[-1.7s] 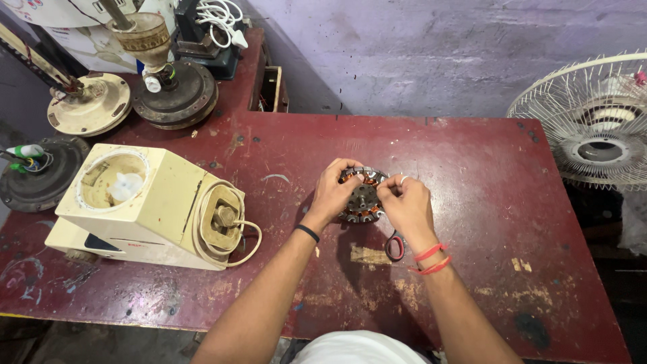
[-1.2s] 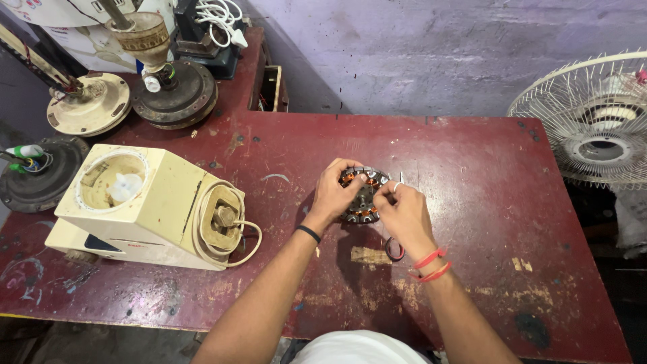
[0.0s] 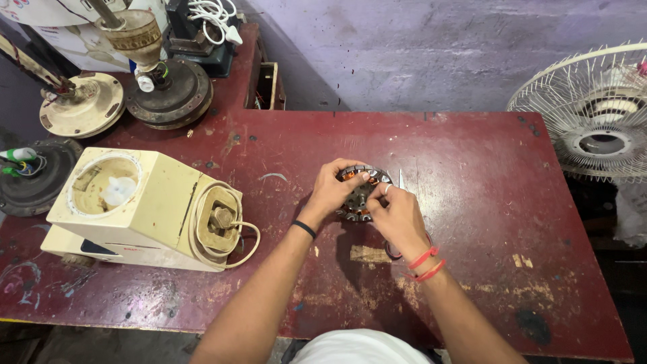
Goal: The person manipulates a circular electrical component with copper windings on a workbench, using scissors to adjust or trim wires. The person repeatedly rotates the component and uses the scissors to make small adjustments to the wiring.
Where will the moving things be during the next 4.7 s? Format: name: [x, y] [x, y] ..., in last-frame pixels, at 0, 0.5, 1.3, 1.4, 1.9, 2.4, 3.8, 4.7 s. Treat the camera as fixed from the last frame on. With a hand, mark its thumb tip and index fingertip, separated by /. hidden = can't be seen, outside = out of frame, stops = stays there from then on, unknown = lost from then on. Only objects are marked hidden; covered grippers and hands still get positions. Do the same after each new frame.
left hand: [366, 176]/[364, 168] [366, 177]/[362, 169] [366, 176]/[361, 169] [367, 175]/[362, 168] [366, 176]/[363, 168] [351, 180]/[365, 163] [358, 174]/[357, 163] [358, 172]/[360, 166]
right hand: [373, 201]/[371, 203] [373, 217]/[368, 220] [370, 257]/[362, 256] [371, 262]/[363, 262] [392, 228]/[396, 243] [368, 185]/[370, 190] [370, 179]/[378, 178] [376, 176]/[377, 172]

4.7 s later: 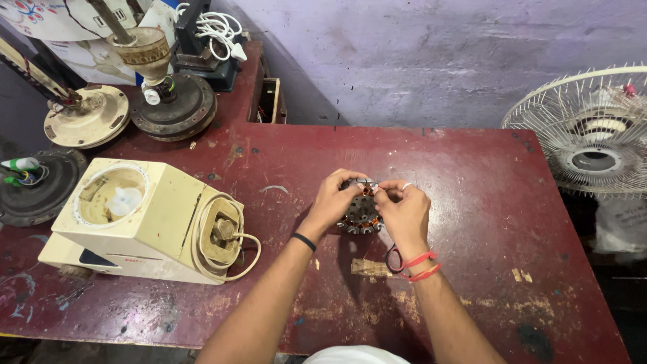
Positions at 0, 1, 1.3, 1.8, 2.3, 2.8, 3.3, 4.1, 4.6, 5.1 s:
round motor stator with copper windings: [360, 206] [362, 206] [362, 207] [363, 200] [349, 194] [351, 187] stops
left hand: [360, 186]/[363, 181] [359, 184]/[364, 179] [366, 190]/[363, 182] [363, 183]/[361, 175] [354, 176]/[353, 170] [355, 173]/[354, 164] [351, 170]/[351, 165] [352, 164]/[350, 161] stops
right hand: [379, 191]/[379, 187] [380, 209]/[377, 209] [378, 209]/[378, 212] [372, 202]/[369, 200] [364, 197]/[363, 200] [366, 194]/[361, 196] [332, 214]/[337, 219] [368, 230]/[372, 227] [344, 288]/[331, 276] [405, 304]/[410, 305]

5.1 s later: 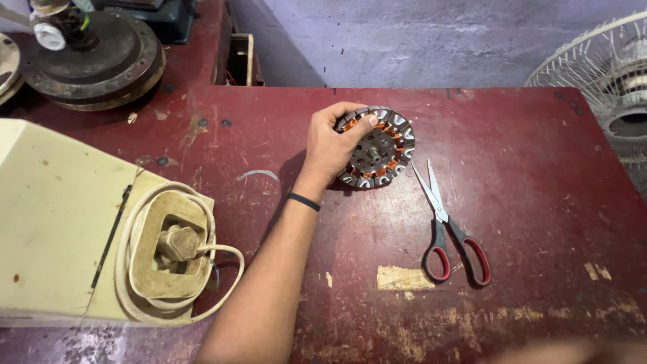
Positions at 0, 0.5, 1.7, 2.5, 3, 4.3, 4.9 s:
left hand: [374, 119]/[370, 114] [368, 117]/[369, 114] [375, 119]/[377, 100] [370, 122]/[368, 91] [374, 119]/[369, 100] [369, 120]/[374, 117] [373, 120]/[369, 113]
right hand: [494, 336]/[491, 332] [373, 124]/[388, 127] [399, 150]/[387, 162] [378, 91]/[374, 88] [378, 100]/[376, 94] [404, 121]/[402, 124] [398, 135]/[402, 137]

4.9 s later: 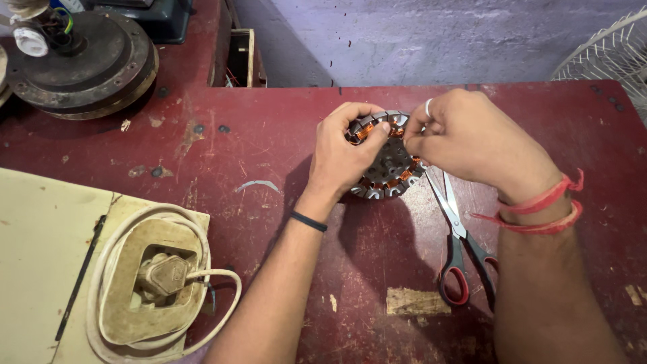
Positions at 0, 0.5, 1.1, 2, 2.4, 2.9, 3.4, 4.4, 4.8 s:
left hand: [385, 125]/[379, 116] [384, 127]/[382, 121] [383, 129]/[378, 124] [385, 121]/[391, 105] [385, 120]/[382, 98] [382, 130]/[394, 111] [378, 132]/[395, 139] [384, 124]/[385, 108] [390, 125]/[384, 107]
right hand: [412, 142]/[417, 144] [410, 145]/[412, 147] [363, 198]/[376, 198] [391, 129]/[407, 142] [408, 143]/[401, 149] [418, 147]/[408, 141] [423, 126]/[411, 131] [407, 121]/[407, 106] [406, 118]/[401, 110]

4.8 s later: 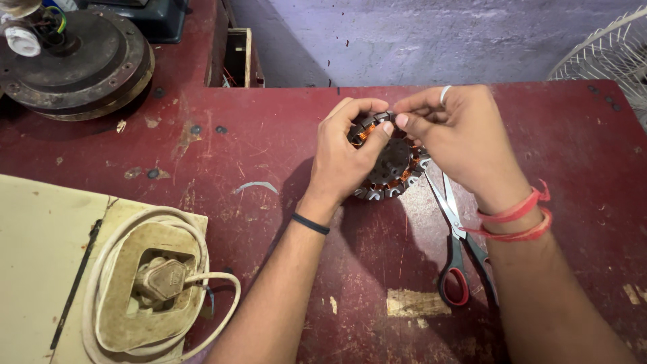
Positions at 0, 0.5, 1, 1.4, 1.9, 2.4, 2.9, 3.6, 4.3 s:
left hand: [387, 127]/[381, 108] [385, 129]/[381, 116] [384, 129]/[384, 119] [384, 129]/[384, 118] [387, 124]/[380, 125] [390, 131]/[385, 126] [377, 119]/[386, 117] [385, 119]/[378, 119] [387, 123]/[378, 124]
right hand: [403, 119]/[398, 111] [407, 116]/[406, 110] [419, 132]/[417, 128] [426, 144]/[427, 147] [422, 152]/[424, 151] [420, 159]/[432, 161] [402, 121]/[399, 97] [398, 121]/[392, 95] [403, 126]/[401, 101]

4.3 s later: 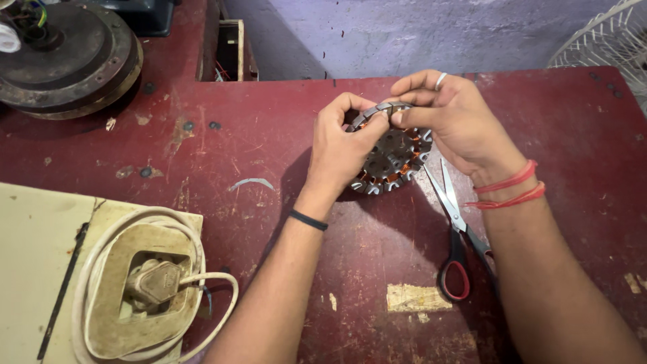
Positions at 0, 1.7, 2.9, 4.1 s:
left hand: [385, 113]/[375, 115] [395, 139]/[402, 127] [388, 118]/[393, 90] [384, 122]/[384, 85]
right hand: [401, 116]/[398, 90] [358, 206]/[374, 224] [600, 87]/[601, 110] [399, 91]/[395, 85]

